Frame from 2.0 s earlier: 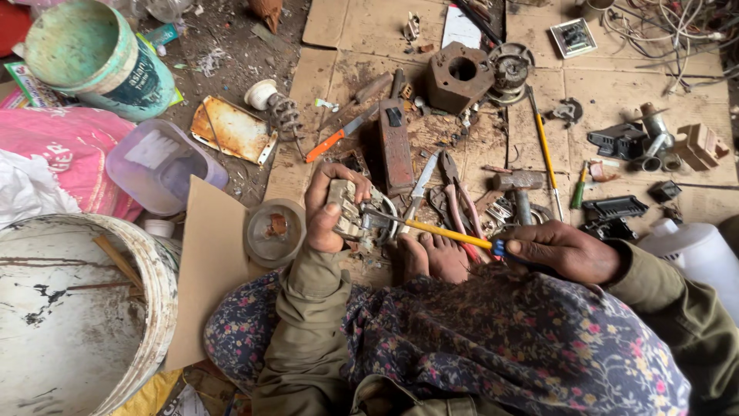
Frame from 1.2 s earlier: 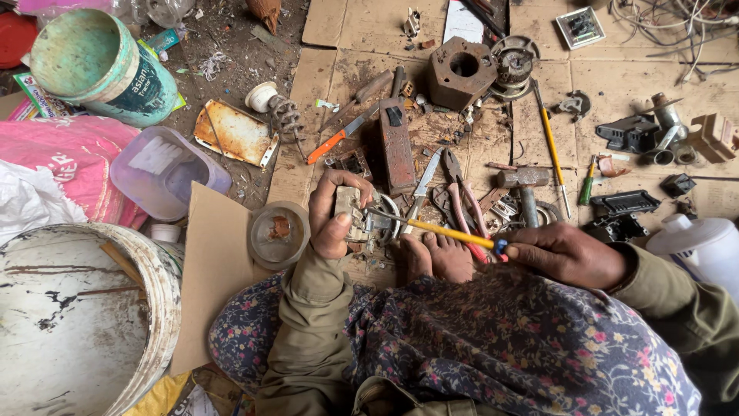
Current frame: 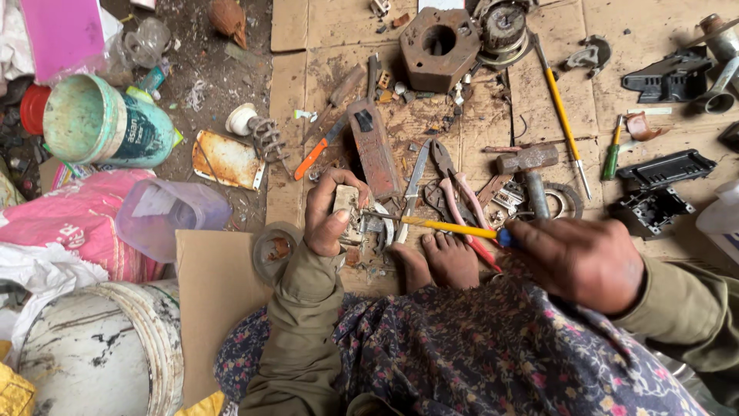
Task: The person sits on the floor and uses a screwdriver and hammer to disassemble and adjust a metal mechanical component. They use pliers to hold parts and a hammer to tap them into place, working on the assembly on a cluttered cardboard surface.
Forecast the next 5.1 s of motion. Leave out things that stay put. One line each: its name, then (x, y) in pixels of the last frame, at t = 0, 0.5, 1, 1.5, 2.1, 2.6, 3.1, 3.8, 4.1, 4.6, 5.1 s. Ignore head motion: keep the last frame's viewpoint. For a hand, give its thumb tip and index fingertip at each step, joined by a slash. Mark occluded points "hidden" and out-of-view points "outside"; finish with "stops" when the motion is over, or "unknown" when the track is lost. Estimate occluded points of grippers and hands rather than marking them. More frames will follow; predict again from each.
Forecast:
yellow screwdriver with blue handle: (469, 231) (481, 237) (484, 235) (488, 242) (497, 201) (444, 157) (471, 191) (527, 186) (487, 214) (486, 238) (517, 218)
off-white electrical switch block with metal parts: (351, 215) (366, 219) (373, 220) (378, 222) (404, 162) (433, 192) (406, 204) (397, 206) (397, 207) (394, 209) (422, 175)
left hand: (346, 212)/(358, 187) (353, 205)/(368, 189) (362, 201)/(377, 188) (360, 194)/(383, 186) (408, 146)/(419, 139) (426, 157)/(436, 163) (398, 157)/(420, 168) (381, 182)/(391, 170) (370, 184)/(389, 166) (370, 188)/(391, 171) (397, 147)/(417, 135)
right hand: (522, 254)/(511, 218) (535, 270)/(517, 246) (555, 247)/(510, 228) (534, 265)/(521, 252) (508, 228)/(512, 207) (451, 200)/(454, 186) (502, 185)/(501, 186) (539, 222)/(540, 199) (528, 250)/(521, 227) (529, 278)/(526, 266) (560, 249)/(550, 241)

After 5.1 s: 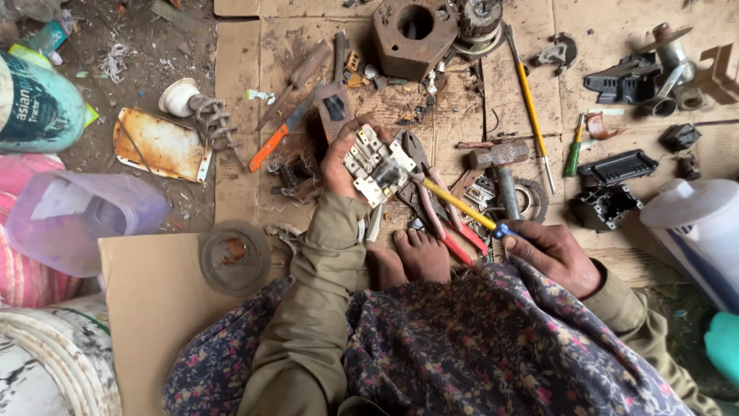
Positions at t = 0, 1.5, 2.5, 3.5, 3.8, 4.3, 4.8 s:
yellow screwdriver with blue handle: (471, 211) (455, 224) (439, 248) (444, 250) (448, 265) (441, 266) (433, 261)
off-white electrical switch block with metal parts: (378, 166) (351, 200) (282, 235) (335, 235) (328, 238) (315, 244) (317, 233)
left hand: (351, 136)/(372, 122) (332, 180)/(347, 161) (277, 238)/(277, 195) (317, 201)/(336, 190) (311, 218)/(328, 192) (300, 235)/(309, 197) (286, 218)/(300, 187)
right hand: (512, 243)/(501, 234) (503, 256)/(489, 219) (520, 276)/(486, 233) (509, 280)/(487, 226) (508, 284)/(490, 277) (498, 292)/(471, 257) (494, 265)/(460, 247)

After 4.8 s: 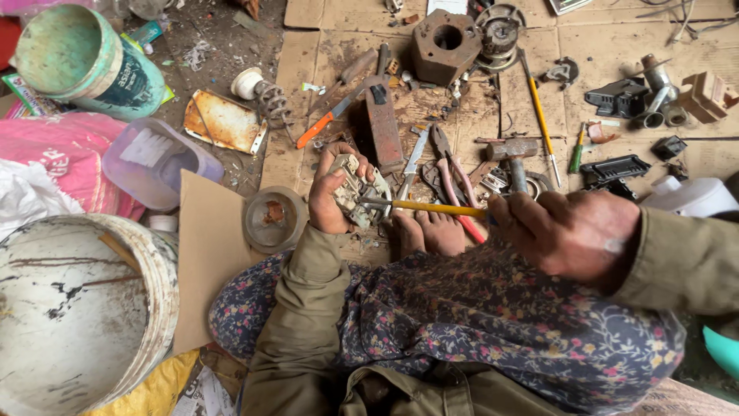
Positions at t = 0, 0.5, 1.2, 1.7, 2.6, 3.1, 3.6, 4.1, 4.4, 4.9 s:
yellow screwdriver with blue handle: (460, 210) (470, 196) (469, 192) (477, 202) (485, 194) (477, 204) (497, 170) (439, 126) (440, 127) (452, 159)
off-white electrical switch block with metal parts: (359, 192) (377, 201) (368, 183) (373, 187) (388, 154) (392, 146) (407, 129) (422, 129) (438, 138) (422, 152)
left hand: (337, 174)/(349, 153) (367, 159)/(385, 169) (361, 157)/(366, 149) (362, 157)/(372, 150) (401, 154)/(398, 134) (403, 151)/(401, 124) (422, 130)/(416, 111) (422, 120)/(420, 106) (440, 150)/(435, 115) (407, 115)/(424, 126)
right hand: (511, 215)/(483, 198) (520, 205)/(494, 184) (526, 201)/(500, 180) (537, 227)/(510, 205) (521, 209)/(518, 192) (504, 226)/(505, 209) (524, 178)/(528, 167) (421, 158)/(418, 159) (423, 160)/(419, 164) (436, 174)/(440, 171)

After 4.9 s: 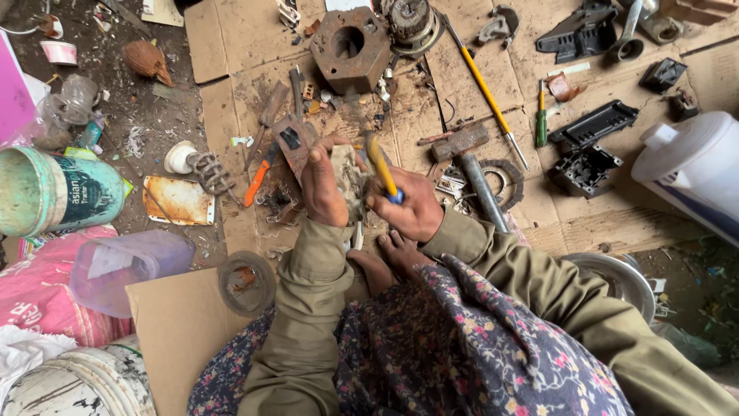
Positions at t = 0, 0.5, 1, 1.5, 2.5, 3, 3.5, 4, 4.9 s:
yellow screwdriver with blue handle: (386, 177) (393, 161) (439, 202) (343, 250) (340, 228) (336, 242) (339, 244) (355, 238) (395, 207)
off-white electrical switch block with metal parts: (349, 181) (337, 197) (274, 218) (264, 241) (258, 248) (253, 247) (264, 240) (260, 253) (298, 217)
left hand: (310, 156)/(347, 147) (306, 150)/(352, 164) (207, 216)/(255, 182) (206, 251)/(244, 209) (217, 249)/(257, 212) (195, 249)/(238, 214) (204, 239)/(252, 206) (205, 251)/(257, 215) (264, 204)/(297, 187)
right hand: (372, 201)/(378, 194) (392, 191)/(399, 181) (473, 232)/(450, 191) (395, 263)/(365, 231) (377, 231)/(361, 212) (381, 252)/(361, 225) (384, 256)/(364, 231) (403, 245)/(378, 227) (433, 206)/(420, 185)

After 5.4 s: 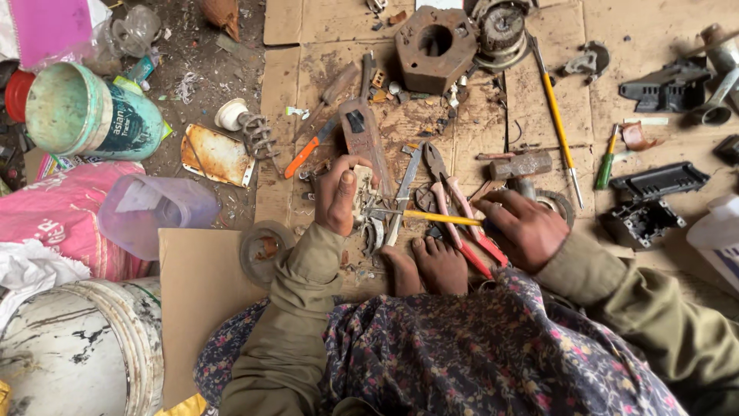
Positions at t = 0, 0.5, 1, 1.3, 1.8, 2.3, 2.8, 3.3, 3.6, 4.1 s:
yellow screwdriver with blue handle: (462, 221) (470, 197) (465, 198) (461, 201) (442, 180) (426, 149) (411, 237) (418, 213) (439, 215) (461, 163)
off-white electrical switch block with metal parts: (363, 194) (364, 187) (365, 195) (366, 191) (379, 184) (397, 191) (380, 197) (378, 222) (362, 223) (376, 208)
left hand: (347, 174)/(370, 165) (340, 146)/(369, 156) (364, 139)/(382, 155) (364, 154)/(377, 161) (367, 176)/(380, 151) (397, 204)/(402, 164) (355, 150)/(379, 162) (388, 179)/(405, 200) (366, 183)/(392, 203) (370, 182)/(396, 169)
right hand: (496, 229)/(480, 203) (505, 191)/(495, 172) (489, 214)/(479, 178) (498, 208)/(472, 190) (421, 202)/(418, 189) (406, 189)/(407, 186) (415, 228)/(419, 225) (425, 225)/(419, 216) (445, 197)/(445, 190) (445, 194)/(449, 194)

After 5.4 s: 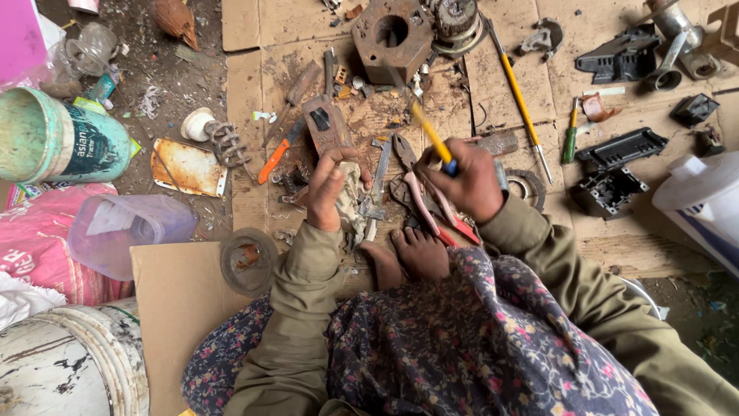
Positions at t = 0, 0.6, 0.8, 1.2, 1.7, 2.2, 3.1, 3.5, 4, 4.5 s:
yellow screwdriver with blue handle: (436, 141) (449, 152) (437, 193) (433, 214) (463, 197) (420, 282) (433, 210) (433, 226) (420, 239) (405, 237)
off-white electrical switch block with metal parts: (353, 203) (350, 196) (340, 194) (333, 204) (306, 196) (372, 131) (283, 204) (268, 228) (268, 237) (293, 234)
left hand: (342, 171)/(356, 154) (313, 164)/(341, 153) (301, 166)/(327, 155) (287, 175)/(327, 162) (256, 174)/(290, 160) (341, 83)/(371, 80) (255, 197)/(262, 150) (256, 230)/(253, 165) (235, 249)/(265, 171) (231, 234)/(294, 172)
right hand: (424, 161)/(431, 158) (454, 213)/(449, 175) (462, 236)/(452, 212) (465, 243)/(459, 223) (508, 233)/(498, 200) (497, 355)/(489, 298) (491, 257)/(507, 226) (485, 260)/(485, 214) (473, 273)/(468, 224) (451, 276)/(456, 235)

